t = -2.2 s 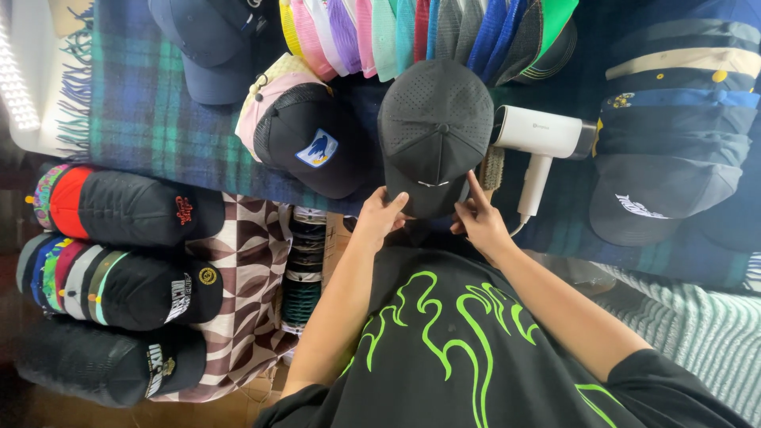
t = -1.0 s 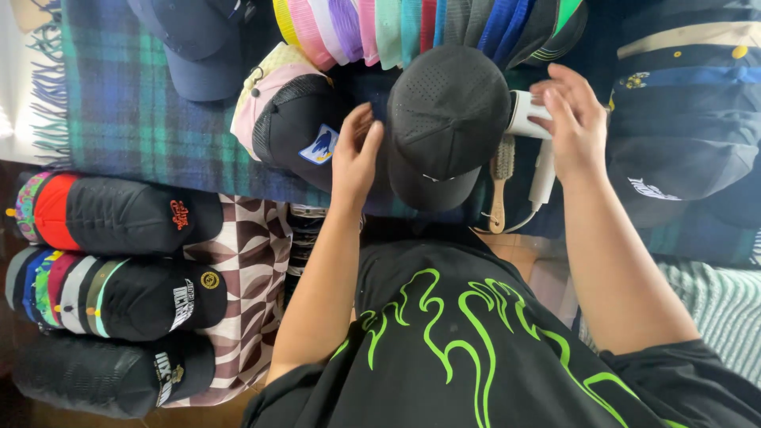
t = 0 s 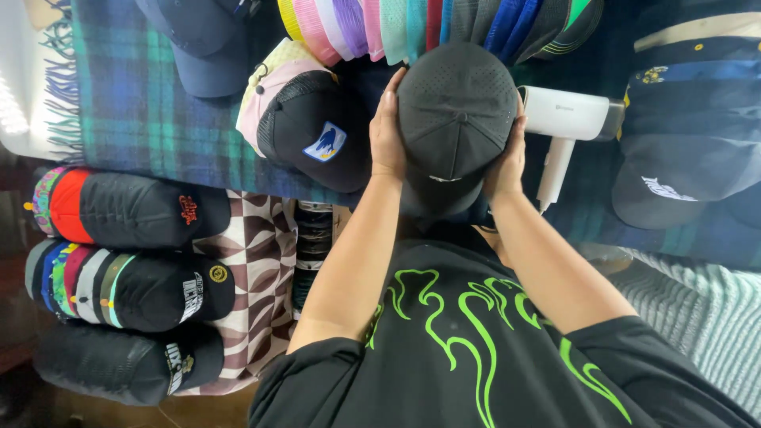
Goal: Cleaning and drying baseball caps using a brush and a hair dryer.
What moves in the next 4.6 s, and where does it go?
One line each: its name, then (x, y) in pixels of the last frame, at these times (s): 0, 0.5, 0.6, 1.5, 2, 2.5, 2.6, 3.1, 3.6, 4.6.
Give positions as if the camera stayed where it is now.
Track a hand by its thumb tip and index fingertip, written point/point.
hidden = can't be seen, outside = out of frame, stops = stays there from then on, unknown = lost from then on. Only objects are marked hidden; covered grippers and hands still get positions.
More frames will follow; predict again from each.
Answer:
wooden bristle brush: (511, 170) (511, 170) (511, 170) (523, 180) (537, 245) (547, 106) (529, 152) (508, 144) (518, 39) (374, 47)
left hand: (388, 93)/(403, 71) (411, 169)/(391, 139) (432, 193)/(391, 145) (428, 187)/(386, 149) (437, 181)/(391, 131) (429, 180)/(390, 131) (432, 179)/(389, 131) (432, 179)/(389, 132) (425, 179)/(390, 141) (412, 184)/(389, 165)
right hand: (525, 121)/(518, 94) (494, 193)/(502, 156) (473, 207)/(483, 177) (504, 201)/(522, 187) (524, 263)/(537, 237) (534, 132)/(553, 102) (509, 175)/(531, 149) (506, 184)/(501, 161) (551, 82)/(525, 40) (405, 17)/(388, 33)

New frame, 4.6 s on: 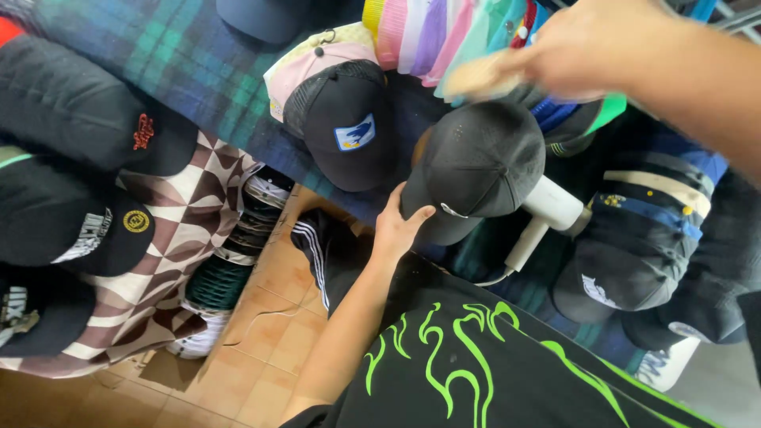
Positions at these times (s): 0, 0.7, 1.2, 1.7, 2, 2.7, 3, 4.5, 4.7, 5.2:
wooden bristle brush: (499, 71) (514, 81) (483, 279) (551, 141) (472, 281) (440, 253) (417, 292) (489, 228) (408, 269) (478, 236)
left hand: (431, 208)/(408, 183) (427, 217)/(398, 182) (434, 219)/(410, 182) (442, 211)/(419, 188) (435, 212)/(411, 193) (429, 201)/(414, 187) (419, 201)/(412, 195) (402, 193)/(399, 201) stops
right hand: (533, 62)/(495, 69) (534, 83)/(524, 82) (487, 301)/(488, 285) (554, 165)/(554, 146) (457, 304)/(471, 285) (416, 276)/(429, 262) (393, 311)/(416, 299) (459, 246)/(484, 233) (384, 293)/(400, 277) (458, 247)/(481, 241)

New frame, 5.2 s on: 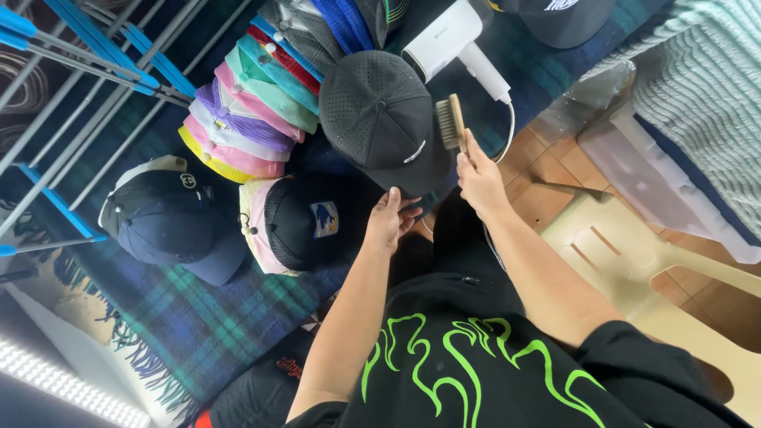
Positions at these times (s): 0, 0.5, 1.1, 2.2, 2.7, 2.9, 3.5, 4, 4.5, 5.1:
black perforated baseball cap: (383, 121) (380, 121) (386, 122) (383, 124) (384, 124) (387, 126) (391, 122) (397, 115) (390, 123) (383, 130)
wooden bristle brush: (457, 133) (420, 103) (445, 118) (448, 134) (397, 129) (402, 34) (342, 142) (333, 186) (395, 176) (459, 166)
right hand: (462, 155)/(465, 129) (425, 139)/(429, 102) (455, 149)/(458, 115) (451, 164)/(453, 136) (425, 150)/(407, 134) (427, 82)/(400, 60) (399, 133)/(347, 142) (336, 169)/(345, 169) (435, 36)/(435, 32) (474, 192)/(470, 167)

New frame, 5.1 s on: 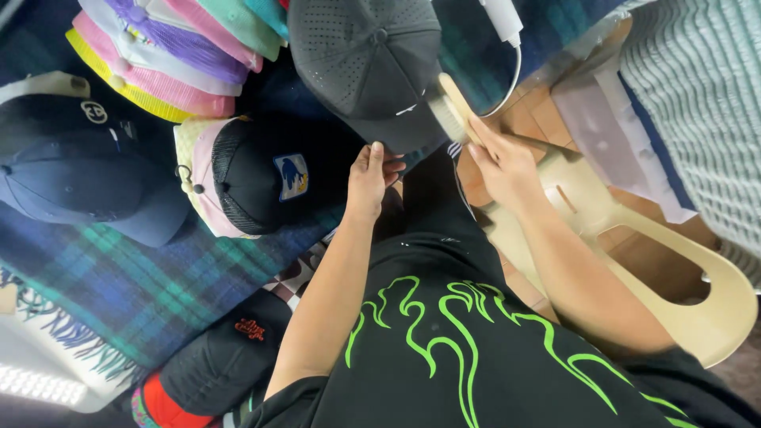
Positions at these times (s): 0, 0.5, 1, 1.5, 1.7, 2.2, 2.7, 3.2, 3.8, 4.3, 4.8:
black perforated baseball cap: (369, 62) (372, 53) (369, 53) (369, 57) (366, 60) (393, 22) (401, 18) (406, 14) (393, 35) (389, 45) (378, 71)
wooden bristle brush: (461, 119) (435, 190) (474, 61) (463, 36) (475, 62) stops
white hair dryer: (502, 17) (502, 17) (502, 17) (502, 17) outside hidden hidden hidden hidden hidden hidden
left hand: (376, 144)/(390, 152) (379, 141)/(389, 152) (377, 145)/(389, 153) (376, 146)/(386, 153) (374, 143)/(385, 154) (330, 27)/(299, 13) outside outside (315, 53)/(295, 27) (351, 81)/(308, 75) (368, 130)/(331, 114)
right hand: (473, 152)/(474, 121) (453, 212)/(442, 191) (478, 85)/(475, 78) (490, 33)/(487, 14) (490, 31)/outside outside outside outside outside outside outside

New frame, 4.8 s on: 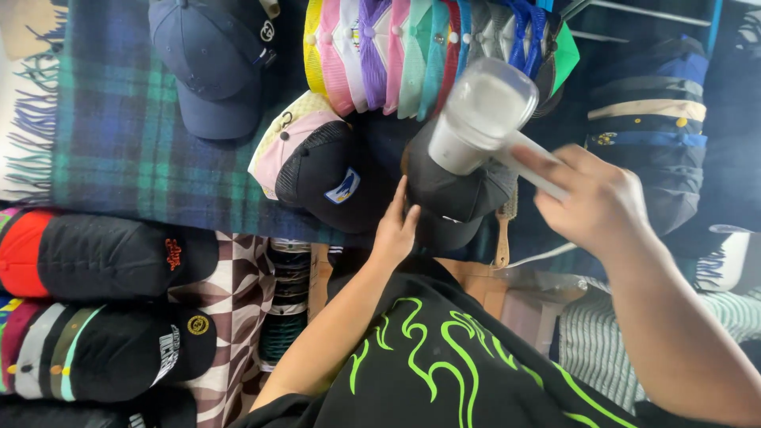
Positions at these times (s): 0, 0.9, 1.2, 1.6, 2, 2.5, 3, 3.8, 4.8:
black perforated baseball cap: (454, 184) (447, 183) (429, 204) (440, 204) (449, 173) (456, 170) (459, 174) (447, 184) (448, 171)
white hair dryer: (482, 119) (436, 88) (356, 145) (356, 149) (405, 64) (419, 60) (550, 66) (476, 118) (579, 125)
left hand: (417, 208)/(403, 178) (397, 250)/(395, 209) (391, 252)/(391, 212) (397, 254)/(394, 215) (403, 254)/(397, 215) (409, 248)/(397, 213) (419, 230)/(408, 203) (426, 217)/(409, 199) (420, 224)/(401, 204)
right hand: (550, 180)/(523, 151) (505, 137)/(452, 98) (422, 160)/(365, 152) (393, 146)/(355, 144) (446, 59)/(401, 44) (481, 54)/(428, 24) (624, 127)/(605, 65) (562, 179)/(530, 156) (593, 201)/(612, 165)

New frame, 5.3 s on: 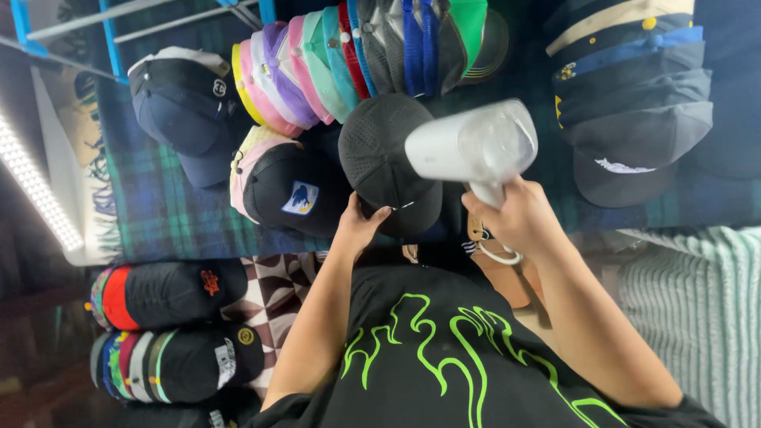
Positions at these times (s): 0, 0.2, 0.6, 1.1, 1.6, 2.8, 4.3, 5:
white hair dryer: (473, 145) (463, 202) (441, 217) (425, 230) (457, 229) (470, 210) (341, 238) (341, 231)
left hand: (393, 208)/(366, 189) (389, 209)/(367, 194) (363, 215)/(351, 188) (373, 145)/(389, 127) (381, 146)/(399, 126) (376, 143)/(397, 125) (378, 146)/(398, 124) (380, 149)/(399, 124)
right hand: (469, 205)/(489, 183) (456, 242)/(476, 235) (413, 250)/(432, 266) (393, 260)/(412, 263) (419, 259)/(432, 262) (438, 227)/(442, 224) (325, 272)/(341, 248) (352, 264)/(358, 242)

